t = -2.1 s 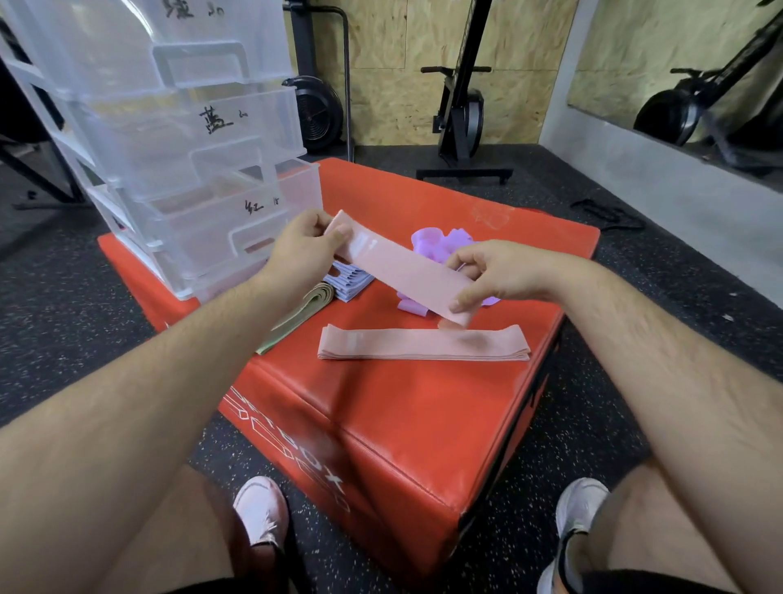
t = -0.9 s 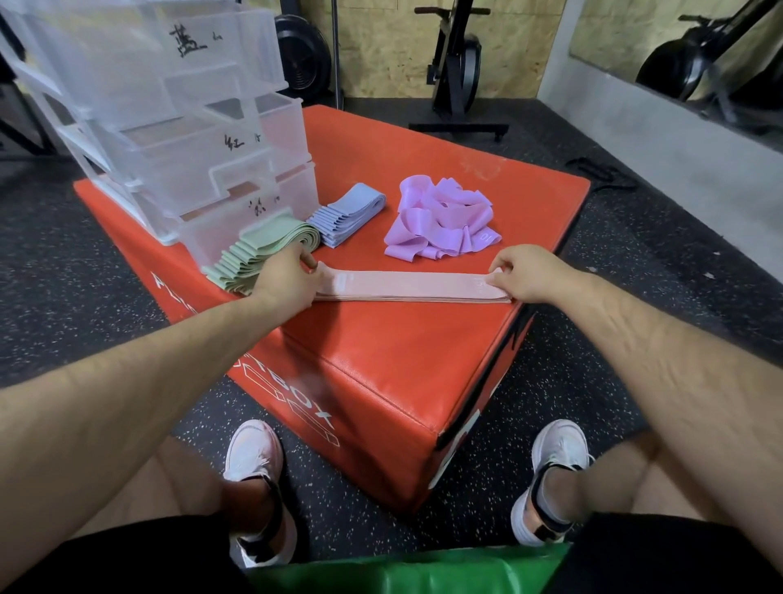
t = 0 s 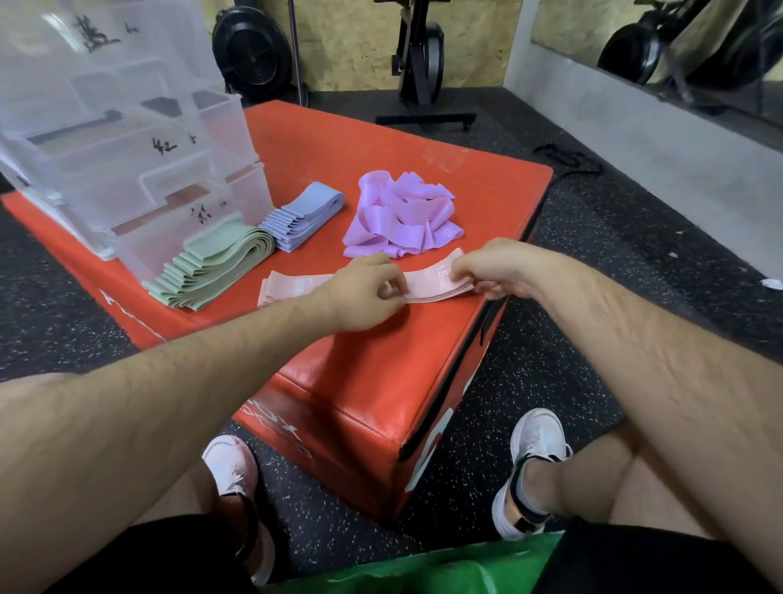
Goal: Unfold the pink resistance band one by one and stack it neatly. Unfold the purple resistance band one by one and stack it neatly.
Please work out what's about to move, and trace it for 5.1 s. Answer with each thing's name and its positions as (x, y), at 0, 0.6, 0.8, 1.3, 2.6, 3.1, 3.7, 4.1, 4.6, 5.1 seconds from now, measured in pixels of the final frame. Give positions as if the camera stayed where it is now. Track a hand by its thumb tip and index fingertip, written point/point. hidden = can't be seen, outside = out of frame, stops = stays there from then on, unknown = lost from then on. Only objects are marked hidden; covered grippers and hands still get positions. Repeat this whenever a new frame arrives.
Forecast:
stack of pink resistance bands: (410, 285) (349, 286) (325, 291) (329, 292) (336, 258) (465, 204) (479, 207) (473, 200) (454, 212) (454, 212)
left hand: (400, 301)/(403, 293) (292, 289)/(296, 285) (272, 298)/(275, 281) (292, 299)/(289, 263) (338, 266)/(349, 248) (454, 219)/(456, 192) (466, 228)/(471, 226) (458, 220)/(464, 206) (387, 259)/(390, 238) (361, 206)/(360, 208)
right hand: (453, 280)/(459, 277) (323, 260)/(330, 259) (283, 279)/(292, 276) (301, 275)/(299, 287) (364, 240)/(357, 222) (490, 179)/(482, 173) (489, 218)/(480, 212) (473, 216)/(467, 202) (447, 215)/(421, 199) (406, 222)/(407, 225)

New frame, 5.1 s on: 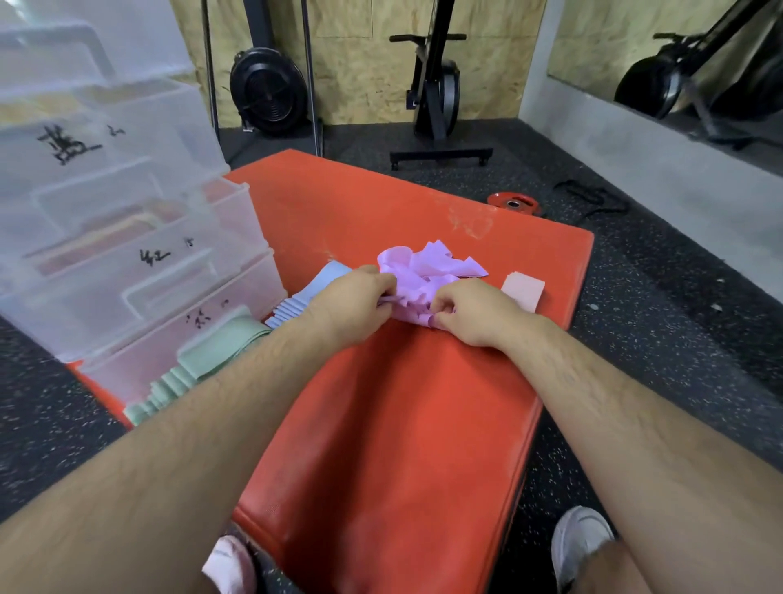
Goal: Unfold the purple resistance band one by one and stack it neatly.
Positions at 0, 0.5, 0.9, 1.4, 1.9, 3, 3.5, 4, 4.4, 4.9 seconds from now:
purple resistance band: (414, 306) (409, 269) (424, 246) (426, 306) (429, 314) (406, 317) (413, 309) (415, 316) (412, 326) (391, 324)
left hand: (384, 303)/(383, 304) (379, 285)/(374, 262) (430, 243)/(413, 210) (425, 326)/(413, 299) (407, 318)/(399, 318) (431, 288)/(406, 273) (370, 275)/(391, 267) (404, 247)/(396, 273) (386, 261)/(392, 245) (385, 258)/(381, 244)
right hand: (435, 317)/(437, 320) (435, 241)/(427, 244) (453, 208)/(443, 206) (452, 267)/(442, 272) (456, 275)/(446, 279) (418, 267)/(414, 270) (431, 270)/(429, 285) (428, 257)/(418, 259) (395, 291)/(397, 247) (387, 282)/(379, 270)

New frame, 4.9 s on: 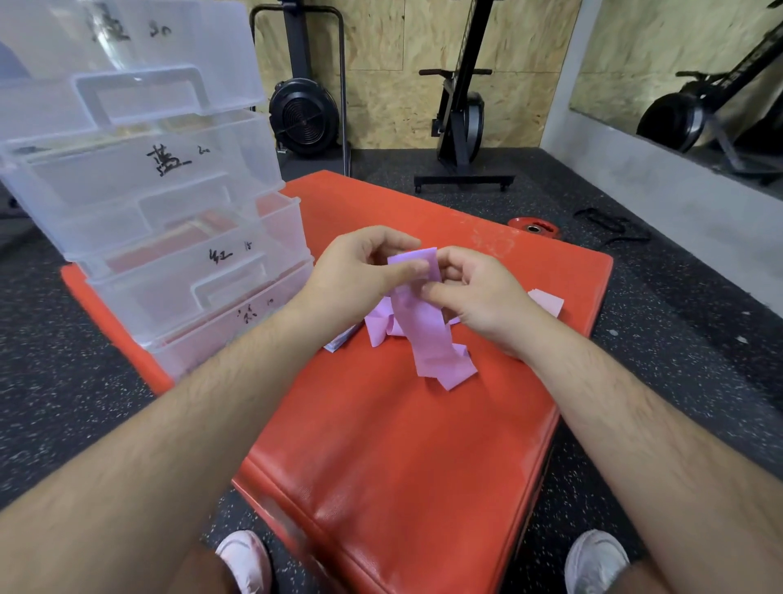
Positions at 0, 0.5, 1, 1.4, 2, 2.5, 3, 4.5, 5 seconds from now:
purple resistance band: (426, 321) (412, 314) (412, 353) (419, 397) (415, 394) stops
purple resistance band: hidden hidden hidden (390, 319) (390, 319) (392, 317) (419, 300) (409, 295) (408, 308)
left hand: (422, 264)/(418, 252) (371, 247)/(361, 262) (314, 309)/(307, 323) (317, 370)/(309, 384) (310, 394)/(318, 394) (379, 330)/(377, 310) (398, 286)/(402, 290) (416, 233)/(404, 258) (409, 249)/(395, 235)
right hand: (420, 286)/(414, 275) (424, 354)/(465, 340) (505, 372)/(507, 371) (507, 379)/(509, 379) (510, 392)/(504, 393) (413, 351)/(399, 342) (438, 288)/(427, 280) (423, 254)/(433, 274) (427, 275)/(434, 273)

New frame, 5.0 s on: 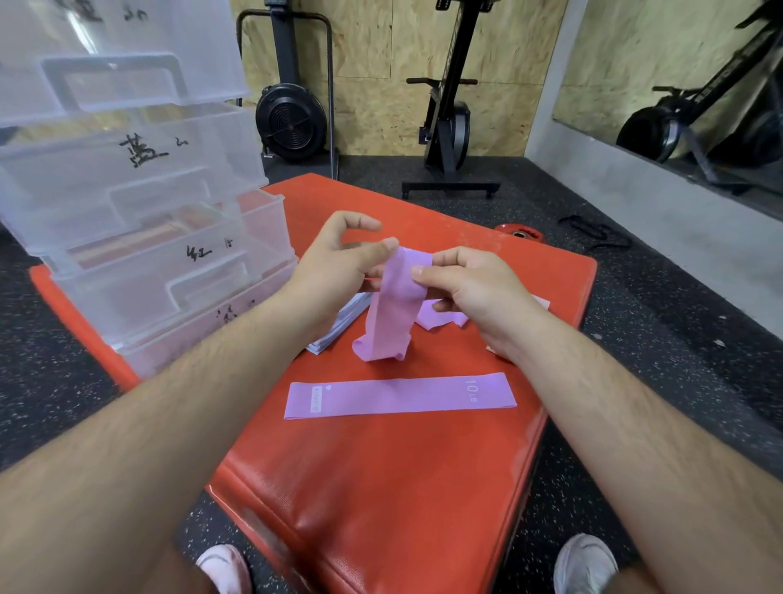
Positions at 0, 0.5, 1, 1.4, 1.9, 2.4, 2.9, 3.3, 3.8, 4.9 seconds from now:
purple resistance band: (394, 306) (399, 315) (391, 317) (381, 328) (370, 322) (392, 318) (406, 364) (404, 397) stops
left hand: (395, 246)/(381, 232) (400, 271)/(396, 261) (397, 264)/(392, 267) (376, 280)/(382, 268) (340, 271)/(348, 259) (301, 284)/(306, 274) (304, 349)/(295, 349) (299, 389)/(303, 385) (298, 391)/(301, 395) (416, 330)/(412, 310)
right hand: (414, 274)/(421, 272) (415, 274)/(439, 251) (410, 276)/(412, 280) (424, 285)/(395, 267) (373, 330)/(389, 330) (445, 338)/(480, 332) (516, 361)/(519, 345) (503, 386)/(499, 386) (491, 390)/(494, 389) (455, 318)/(451, 307)

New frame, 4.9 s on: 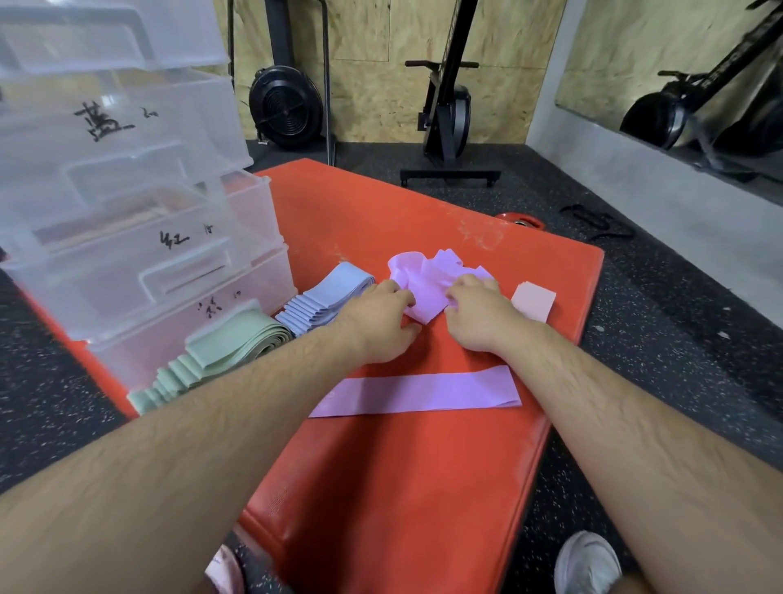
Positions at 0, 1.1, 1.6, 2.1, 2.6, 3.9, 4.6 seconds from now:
purple resistance band: (422, 291) (374, 300) (374, 309) (374, 292) (370, 303) (393, 409) (401, 400)
left hand: (414, 324)/(411, 302) (380, 235)/(371, 240) (391, 241)/(386, 236) (341, 212)/(338, 218) (280, 220)/(283, 226) (291, 389)/(283, 374) (381, 336)/(384, 328)
right hand: (455, 311)/(451, 299) (412, 260)/(421, 237) (389, 259)/(383, 258) (393, 311)/(393, 294) (459, 350)/(455, 348) (489, 385)/(489, 379) (444, 329)/(439, 316)

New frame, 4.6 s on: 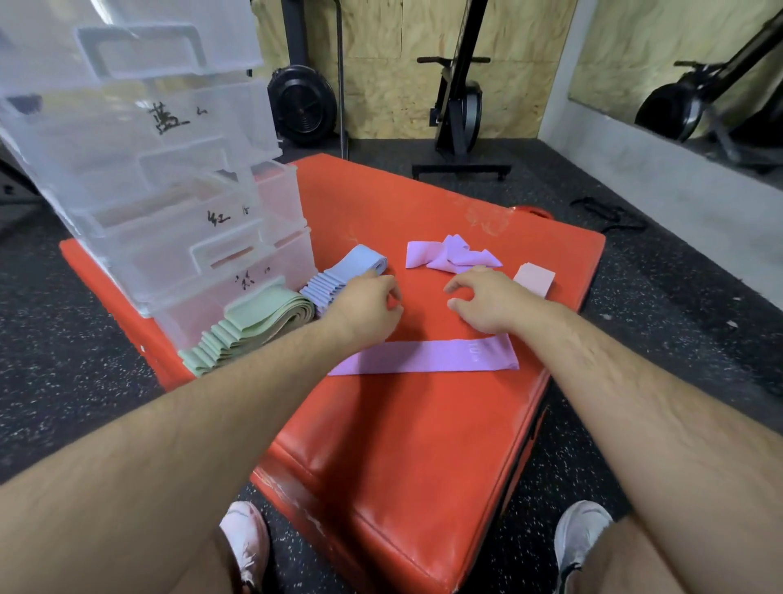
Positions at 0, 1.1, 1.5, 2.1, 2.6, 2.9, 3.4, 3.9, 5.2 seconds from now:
purple resistance band: (450, 255) (444, 244) (420, 244) (412, 264) (413, 265) (411, 274) (424, 282) (436, 280) (420, 278)
left hand: (393, 306)/(396, 300) (417, 260)/(411, 227) (425, 225)/(415, 196) (410, 203)/(403, 214) (412, 207)/(397, 215) (410, 218)/(389, 204) (419, 239)/(413, 191) (417, 223)/(410, 195) (420, 210)/(430, 227)
right hand: (449, 301)/(446, 291) (448, 271)/(434, 220) (443, 246)/(428, 202) (431, 205)/(425, 212) (435, 208)/(429, 219) (424, 219)/(447, 208) (429, 223)/(443, 197) (440, 216)/(449, 187) (429, 231)/(425, 225)

